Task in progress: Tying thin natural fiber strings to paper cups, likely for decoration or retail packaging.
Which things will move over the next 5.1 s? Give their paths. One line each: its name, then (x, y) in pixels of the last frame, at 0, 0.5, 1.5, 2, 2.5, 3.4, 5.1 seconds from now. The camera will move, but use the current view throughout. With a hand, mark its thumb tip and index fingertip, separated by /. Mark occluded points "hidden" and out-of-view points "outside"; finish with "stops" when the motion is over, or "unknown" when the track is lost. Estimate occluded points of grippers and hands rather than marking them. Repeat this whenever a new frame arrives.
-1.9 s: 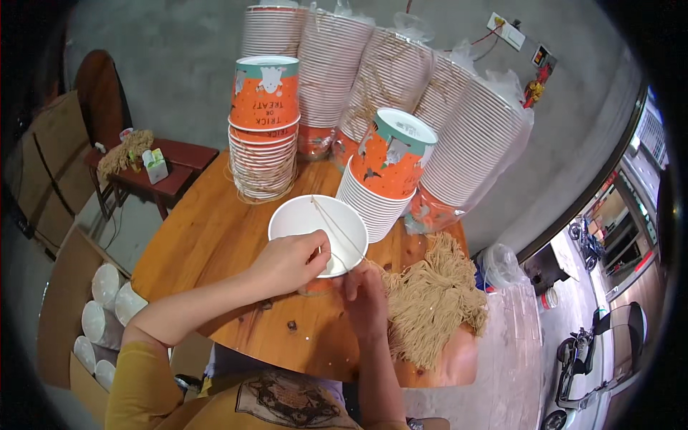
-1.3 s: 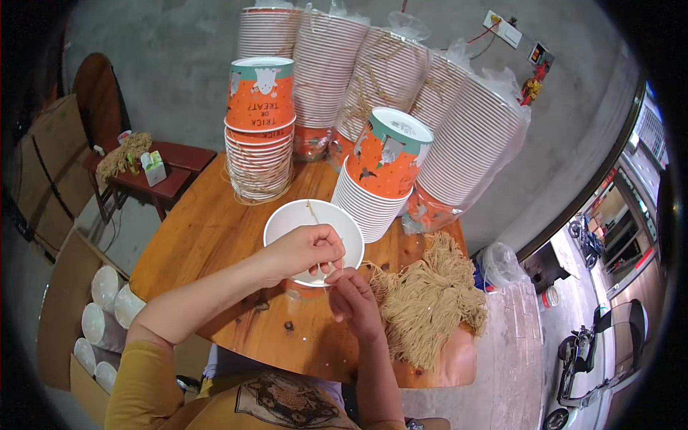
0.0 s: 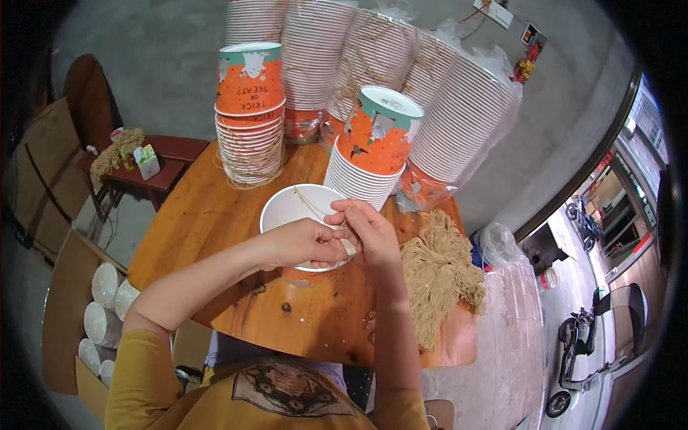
orange Halloween paper cup: (307, 229) (315, 229) (315, 229) (312, 229) (318, 227) (323, 220) (323, 235)
thin jute string: (325, 216) (351, 245) (341, 243) (341, 247) (323, 234) (333, 217) (333, 235)
left hand: (340, 257)/(336, 265) (346, 254)/(343, 263) (342, 258)/(345, 247) (333, 259)/(339, 235) (328, 259)/(340, 238) (329, 247)/(328, 244) (328, 279)/(328, 268)
right hand: (353, 206)/(336, 207) (355, 255)/(359, 247) (359, 261)/(362, 251) (355, 254)/(353, 249) (351, 257)/(350, 250) (338, 253)/(341, 253) (337, 282)/(342, 280)

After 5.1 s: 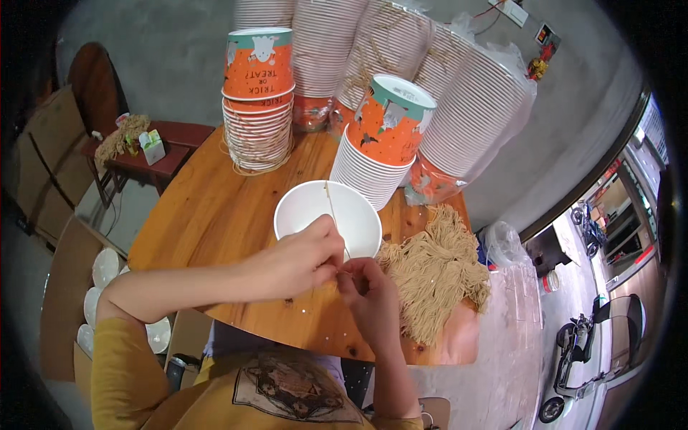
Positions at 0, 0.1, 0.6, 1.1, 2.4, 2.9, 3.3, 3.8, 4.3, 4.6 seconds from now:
thin jute string: (338, 227) (339, 228) (341, 232) (345, 229) (344, 229) (348, 228) (349, 228) (350, 234) (342, 213) (345, 214)
left hand: (331, 272)/(331, 261) (329, 265)/(334, 256) (334, 270)/(328, 263) (318, 260)/(335, 248) (342, 267)/(338, 260) (343, 261)/(343, 245) (338, 251)/(337, 234) (340, 251)/(338, 231) (338, 259)/(346, 237) (338, 260)/(346, 242)
right hand: (340, 276)/(345, 274) (341, 275)/(344, 272) (341, 275)/(345, 271) (342, 270)/(345, 268) (348, 275)/(353, 274) (352, 271)/(358, 267) (352, 270)/(357, 261) (358, 273)/(353, 260) (349, 264)/(355, 255) (350, 261)/(352, 263)

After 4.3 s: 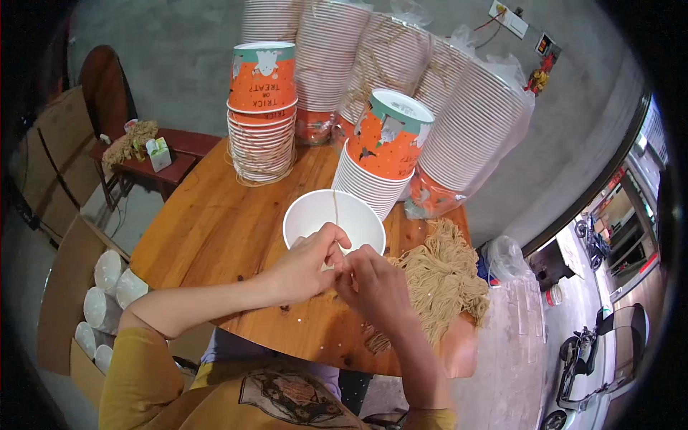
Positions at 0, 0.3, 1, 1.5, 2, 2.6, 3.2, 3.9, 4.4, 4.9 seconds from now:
orange Halloween paper cup: (333, 233) (335, 233) (341, 233) (342, 233) (341, 233) (341, 233) (342, 233) (351, 235) (353, 238) (346, 245)
thin jute string: (338, 223) (340, 223) (350, 229) (354, 232) (352, 239) (359, 240) (361, 240) (364, 238) (365, 240) (359, 242)
left hand: (333, 268)/(341, 245) (333, 268)/(341, 250) (337, 268)/(339, 247) (340, 266)/(342, 246) (337, 259)/(343, 245) (338, 257)/(344, 243) (339, 254)/(344, 241) (346, 271)/(344, 267) (344, 270)/(341, 268) (311, 273)/(320, 270)
right hand: (344, 273)/(350, 264) (345, 270)/(347, 272) (354, 259)/(351, 268) (357, 264)/(354, 269) (362, 264)/(356, 270) (358, 278)/(362, 273) (350, 276)/(355, 274) (350, 280)/(361, 274) (353, 285)/(360, 279) (362, 260)/(366, 252)

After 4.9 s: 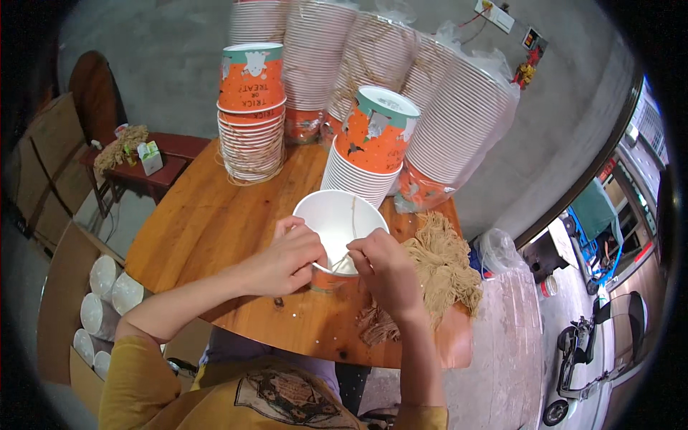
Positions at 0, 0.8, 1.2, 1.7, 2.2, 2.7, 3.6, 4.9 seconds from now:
orange Halloween paper cup: (341, 239) (345, 238) (345, 238) (343, 235) (336, 228) (339, 229) (232, 179) (253, 75)
thin jute string: (354, 235) (330, 230) (327, 235) (323, 236) (322, 226) (318, 233) hidden hidden
left hand: (307, 267)/(316, 264) (316, 233)/(310, 231) (315, 234)/(311, 232) (310, 238)/(304, 234) (308, 230)/(302, 225) (299, 221)/(298, 211) (188, 119)/(194, 107) (304, 228)/(310, 203)
right hand: (357, 253)/(360, 245) (334, 227)/(337, 226) (324, 236)/(331, 234) (326, 232)/(334, 232) (333, 222)/(335, 225) (328, 228)/(333, 232) (269, 186)/(275, 181) (379, 104)/(388, 100)

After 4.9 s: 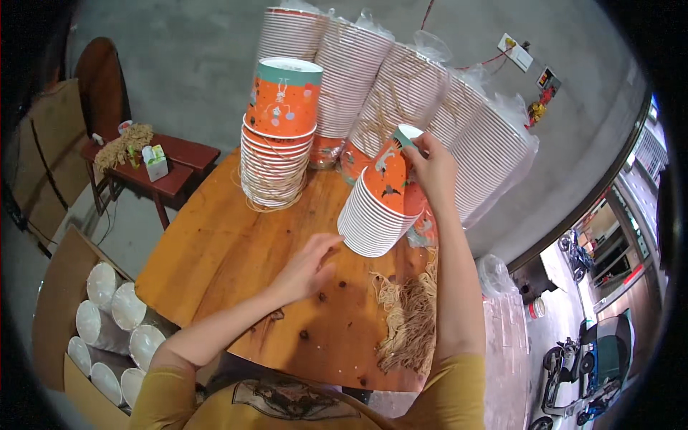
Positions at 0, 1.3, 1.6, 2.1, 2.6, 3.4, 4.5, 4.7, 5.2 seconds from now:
orange Halloween paper cup: (399, 172) (319, 259) (321, 258) (325, 263) (325, 263) (325, 263) (321, 260) (321, 260) (315, 258)
thin jute string: hidden hidden (375, 276) (401, 272) (396, 293) (384, 310) (334, 298) (335, 297) (335, 291)
left hand: (330, 264)/(337, 240) (317, 302)/(332, 289) (324, 301)/(333, 289) (397, 275)/(400, 255) (391, 272)/(385, 269) (382, 292)/(390, 285) (320, 298)/(332, 285) (321, 296)/(334, 283) (328, 285)/(320, 286)
right hand: (410, 148)/(417, 144) (391, 283)/(390, 279) (386, 271)/(388, 270) (417, 256)/(415, 259) (440, 265)/(437, 258) (380, 292)/(379, 280) (327, 304)/(336, 308) (328, 302)/(337, 305) (330, 299)/(337, 300)

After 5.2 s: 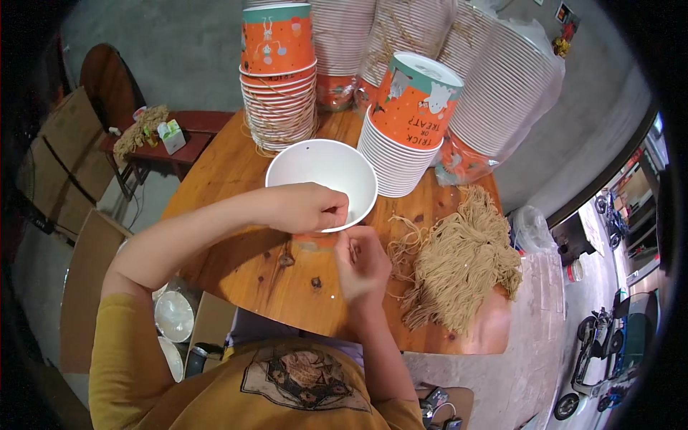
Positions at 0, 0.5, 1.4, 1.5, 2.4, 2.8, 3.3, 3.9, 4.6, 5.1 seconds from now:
thin jute string: (347, 230) (343, 218) (371, 229) (370, 229) (377, 224) (374, 228) (376, 228) (379, 227) (365, 219) (364, 221)
left hand: (338, 223)/(330, 225) (345, 221)/(350, 204) (358, 227)/(359, 234) (358, 227)/(359, 234) (351, 231)/(363, 222) (350, 228)/(363, 209) (350, 230)/(348, 226) (350, 223)/(348, 219) (361, 225)/(362, 200) (361, 228)/(358, 203)
right hand: (342, 241)/(350, 240) (355, 217)/(354, 221) (383, 204)/(373, 202) (383, 209)/(375, 207) (379, 236)/(374, 237) (359, 232)/(367, 227) (357, 231)/(365, 230) (360, 231)/(368, 232) (370, 233)/(381, 222) (368, 227)/(370, 225)

